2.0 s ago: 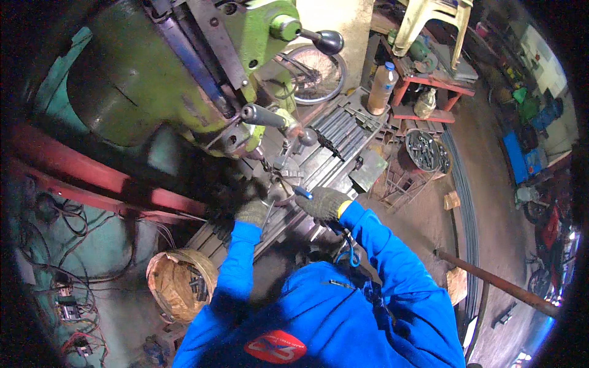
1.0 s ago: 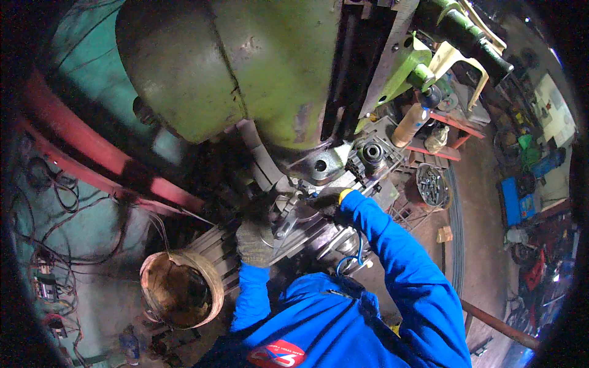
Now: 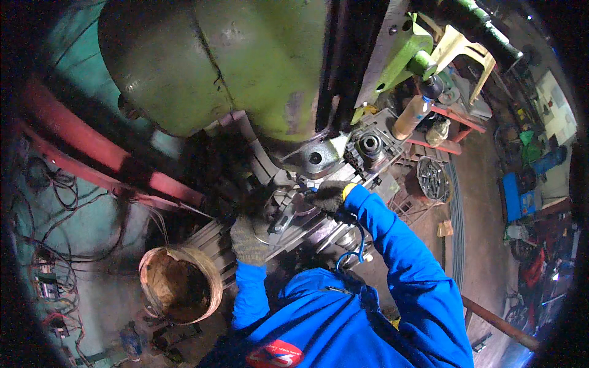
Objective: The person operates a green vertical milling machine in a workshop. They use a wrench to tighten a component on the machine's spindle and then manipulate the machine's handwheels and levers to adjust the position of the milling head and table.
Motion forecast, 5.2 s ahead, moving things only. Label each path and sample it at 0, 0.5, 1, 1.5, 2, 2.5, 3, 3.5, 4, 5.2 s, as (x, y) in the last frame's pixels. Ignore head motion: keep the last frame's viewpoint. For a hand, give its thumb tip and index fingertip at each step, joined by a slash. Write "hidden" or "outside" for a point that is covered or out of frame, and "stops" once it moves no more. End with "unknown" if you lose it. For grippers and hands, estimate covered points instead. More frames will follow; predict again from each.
blue air blow gun: (312, 190) (312, 189) (363, 212) (377, 233) (383, 242) (387, 247) (396, 245) (391, 233) (360, 208) (372, 252)
left hand: (265, 211)/(263, 200) (281, 206)/(271, 191) (290, 198)/(280, 184) (295, 198)/(284, 184) (296, 194)/(284, 180) (301, 198)/(287, 182) (294, 187)/(277, 173) (287, 193)/(268, 181) (278, 212)/(270, 205) (289, 210)/(280, 200)
right hand: (309, 201)/(325, 205) (314, 201)/(322, 204) (358, 222)/(364, 231) (372, 241)/(374, 246) (379, 248)/(380, 253) (383, 251)/(383, 256) (391, 246)/(389, 253) (383, 237)/(380, 236) (358, 210)/(357, 209) (370, 253)/(385, 243)

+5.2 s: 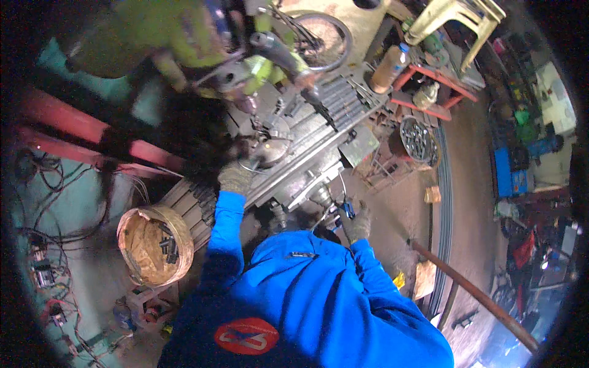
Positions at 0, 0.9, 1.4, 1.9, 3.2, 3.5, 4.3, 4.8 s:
thin metal hand tool: hidden (280, 153) (279, 141) (279, 132) (268, 133) (269, 130) (271, 135) hidden
left hand: (255, 162)/(247, 152) (274, 160)/(269, 153) (270, 157)/(260, 148) (277, 137)/(275, 136) (276, 135)/(275, 139) (284, 135)/(281, 139) (259, 139)/(260, 136) (275, 146)/(270, 135)
right hand: (345, 210)/(362, 200) (290, 166)/(289, 157) (296, 147)/(293, 146) (287, 134)/(279, 133) (285, 111)/(274, 130) (290, 103)/(280, 126) (286, 145)/(279, 133) (297, 126)/(296, 130)

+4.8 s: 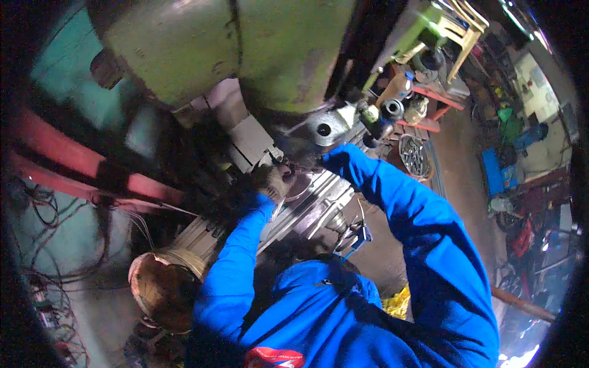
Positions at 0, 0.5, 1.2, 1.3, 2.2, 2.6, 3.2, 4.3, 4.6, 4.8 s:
thin metal hand tool: hidden hidden hidden hidden (300, 172) (299, 179) (292, 180) (320, 187) (368, 219) (372, 222)
left hand: (293, 178)/(286, 167) (282, 165)/(275, 152) (276, 167)/(277, 162) (276, 168)/(277, 161) (276, 215)/(274, 199) (286, 201)/(277, 187) (274, 206)/(256, 197) (285, 188)/(276, 176) (285, 193)/(275, 179) (283, 196)/(273, 180)
right hand: (322, 159)/(320, 163) (304, 150)/(308, 152) (302, 154)/(299, 150) (301, 154)/(299, 151) (311, 181)/(310, 174) (309, 194)/(307, 181) (302, 194)/(298, 185) (331, 205)/(328, 192) (375, 230)/(370, 222) (383, 240)/(379, 233)

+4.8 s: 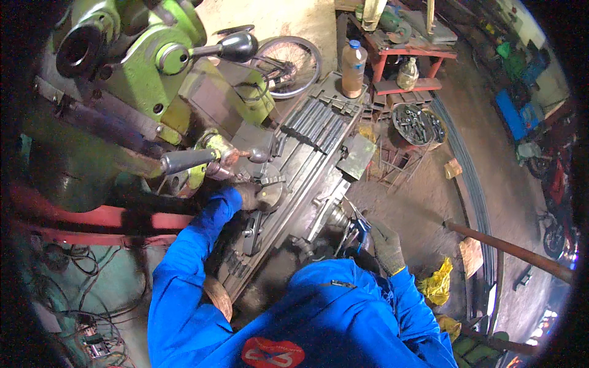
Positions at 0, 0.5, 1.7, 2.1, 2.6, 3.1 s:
thin metal hand tool: (359, 213) hidden hidden (328, 215) (293, 197) (320, 205)
right hand: (373, 231)/(370, 223) (378, 241)/(375, 236) (381, 248)/(379, 245) (339, 227)/(336, 218) (303, 210)/(300, 200) (331, 217)/(328, 208)

